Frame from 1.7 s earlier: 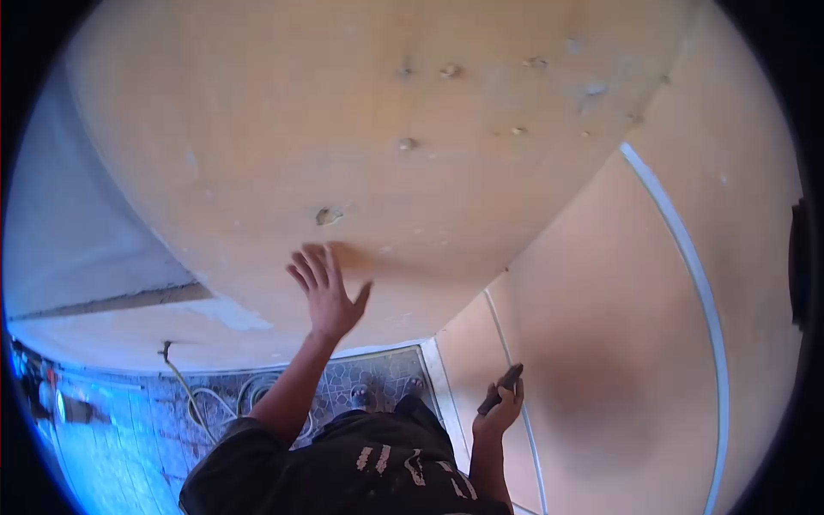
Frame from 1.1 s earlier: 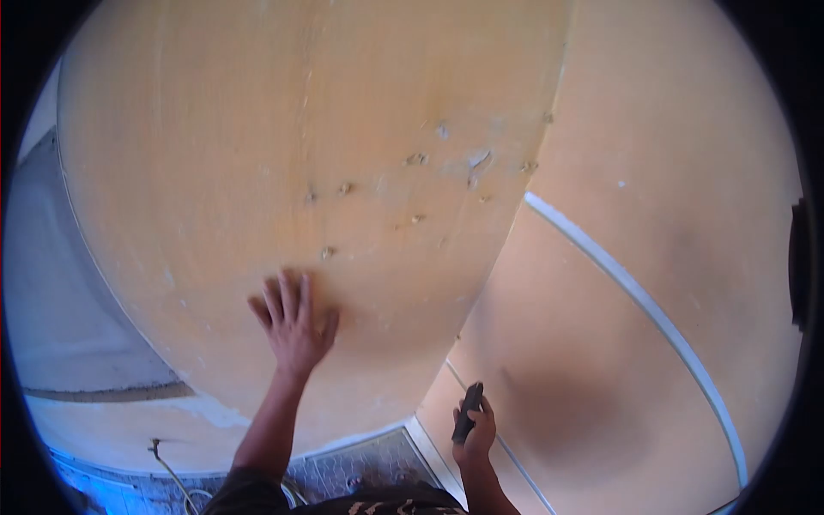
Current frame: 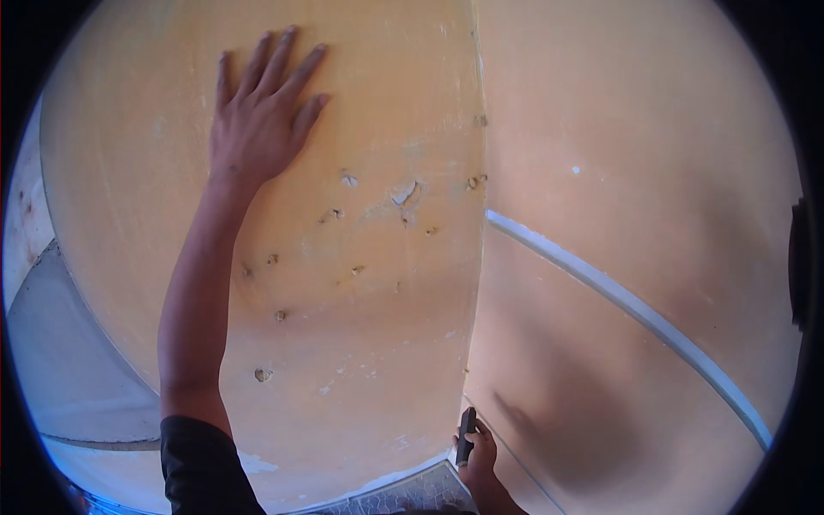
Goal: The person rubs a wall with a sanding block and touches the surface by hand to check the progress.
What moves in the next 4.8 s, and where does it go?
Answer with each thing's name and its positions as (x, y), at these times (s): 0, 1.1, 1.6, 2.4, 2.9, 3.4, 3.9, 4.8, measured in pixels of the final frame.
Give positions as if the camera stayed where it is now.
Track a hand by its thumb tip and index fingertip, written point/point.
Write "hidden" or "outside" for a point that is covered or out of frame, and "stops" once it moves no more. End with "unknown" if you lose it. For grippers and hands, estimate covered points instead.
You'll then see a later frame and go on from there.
black sanding block: (466, 435) (455, 422) (214, 165) (186, 154) (229, 153) (286, 98) (281, 99) (256, 89)
left hand: (318, 94)/(319, 45) (232, 373)/(188, 340) (234, 423)/(199, 395) (198, 383)/(167, 354) (159, 317)/(122, 278) unknown
right hand: (465, 436)/(469, 419) (457, 420)/(465, 397) (223, 178)/(195, 137) (187, 166)/(175, 136) (226, 158)/(220, 128) (275, 100)/(280, 79) (266, 111)/(287, 76) (248, 99)/(259, 59)

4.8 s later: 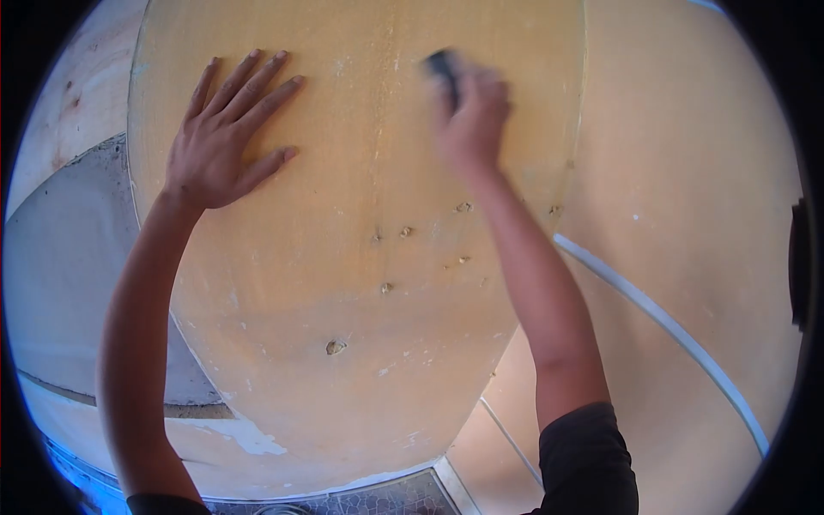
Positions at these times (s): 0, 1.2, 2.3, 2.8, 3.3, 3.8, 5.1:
black sanding block: (444, 80) (469, 79) (399, 114) (483, 73) (469, 67) (377, 89) (310, 110)
left hand: (283, 142)/(295, 74) (260, 150)/(275, 93) (258, 151)/(276, 98) (252, 153)/(265, 102) (250, 149)/(262, 100) (250, 150)/(261, 98) (229, 148)/(233, 96)
right hand: (435, 84)/(454, 56) (435, 82)/(457, 59) (392, 124)/(399, 89) (434, 75)/(455, 52) (451, 63)/(476, 52) (360, 104)/(379, 67) (295, 121)/(315, 90)

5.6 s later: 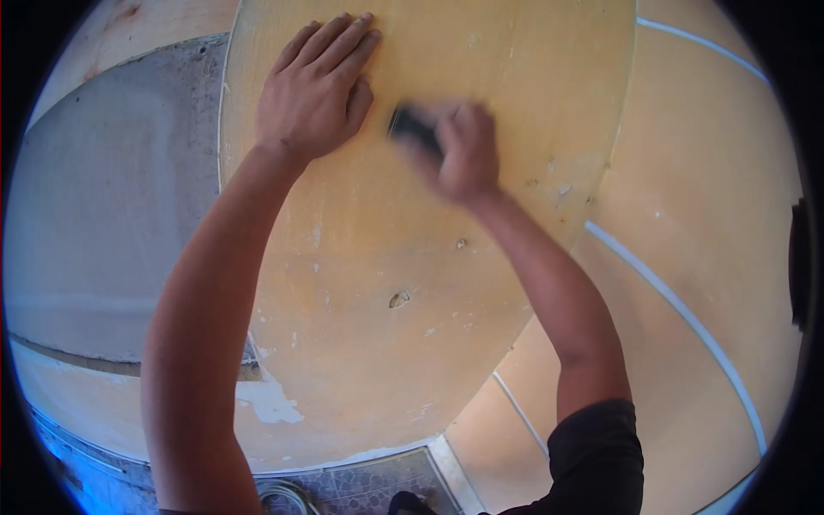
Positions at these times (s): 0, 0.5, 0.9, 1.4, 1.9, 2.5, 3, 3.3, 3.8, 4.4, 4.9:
black sanding block: (417, 133) (405, 178) (396, 164) (442, 141) (549, 94) (436, 159) (440, 161) (488, 98) (434, 130) (463, 65) (426, 120)
left hand: (352, 71)/(374, 28) (351, 74)/(374, 31) (356, 78)/(366, 29) (356, 80)/(368, 34) (355, 81)/(366, 33) (352, 73)/(371, 35) (349, 76)/(371, 35) (347, 77)/(373, 35) (346, 82)/(366, 43) (339, 78)/(365, 44) (340, 84)/(350, 42)
right hand: (403, 141)/(417, 109) (390, 186)/(399, 152) (380, 179)/(392, 139) (427, 150)/(439, 120) (533, 86)/(542, 80) (445, 137)/(457, 111) (442, 148)/(450, 123) (472, 100)/(492, 83) (431, 128)/(439, 99) (441, 65)/(465, 44) (400, 131)/(431, 102)

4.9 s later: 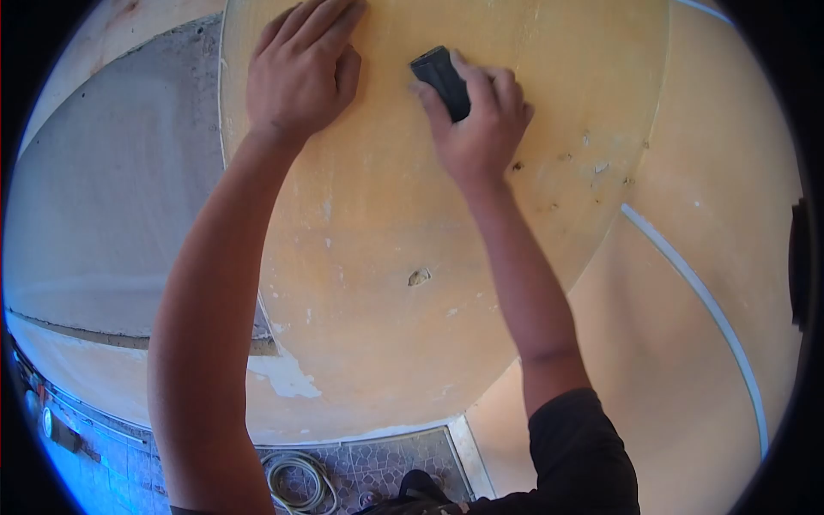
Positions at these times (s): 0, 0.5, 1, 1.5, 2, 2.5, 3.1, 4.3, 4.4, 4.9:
black sanding block: (442, 84) (430, 122) (398, 183) (369, 236) (417, 405) (462, 435) (498, 385) (633, 118) (618, 126) (633, 131)
left hand: (341, 48)/(349, 5) (342, 48)/(351, 4) (342, 38)/(361, 1) (347, 42)/(355, 3) (358, 235)/(364, 197) (450, 420)/(452, 418) (490, 375)/(487, 374) (628, 128)/(639, 107) (610, 138)/(625, 126) (627, 127)/(641, 128)
right hand: (413, 95)/(447, 65) (403, 129)/(441, 97) (382, 193)/(401, 161) (359, 243)/(377, 212) (427, 380)/(413, 385) (472, 404)/(449, 417) (507, 399)/(503, 388) (594, 206)/(609, 187) (591, 208)/(605, 186) (582, 215)/(598, 191)

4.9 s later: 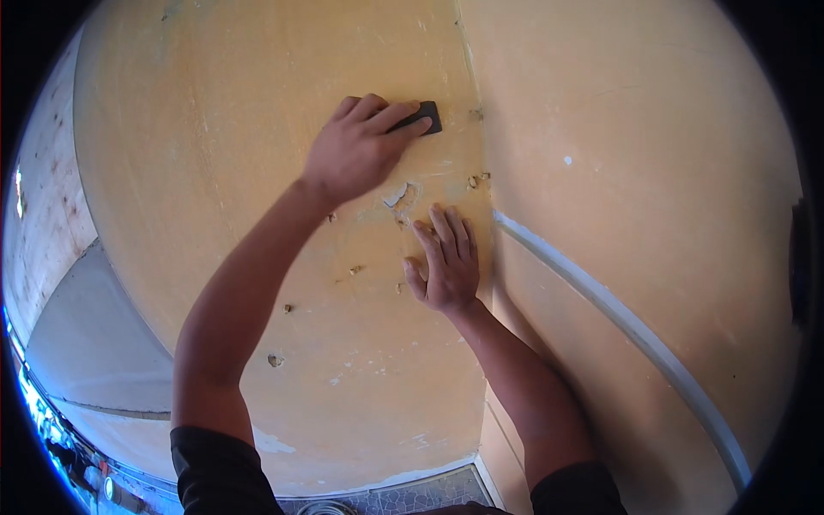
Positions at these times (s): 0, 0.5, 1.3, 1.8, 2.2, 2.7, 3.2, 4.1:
black sanding block: (409, 121) (409, 107) (455, 88) (417, 85) (422, 163) (406, 139) (393, 40) (339, 5)
left hand: (396, 124)/(422, 108) (397, 123)/(417, 110) (438, 103)/(461, 87) (402, 107)/(425, 91) (404, 181)/(431, 166) (392, 148)/(412, 136) (378, 59)/(403, 40) (336, 6)/outside

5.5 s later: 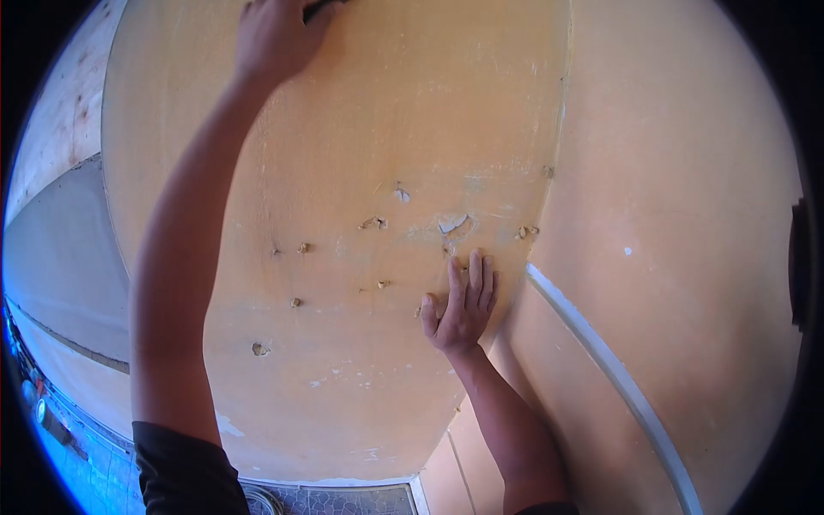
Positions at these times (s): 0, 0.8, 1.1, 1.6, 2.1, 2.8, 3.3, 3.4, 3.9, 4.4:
black sanding block: (319, 8) (315, 35) (436, 130) (469, 68) (489, 91) (514, 123) (501, 97) (513, 192) (494, 161) (446, 57)
left hand: (336, 9)/outside (348, 52)/(361, 47) (416, 150)/(442, 136) (466, 76)/(478, 59) (474, 84)/(491, 73) (495, 136)/(516, 131) (481, 99)/(507, 97) (488, 196)/(513, 199) (465, 166)/(493, 167) (417, 73)/(438, 69)

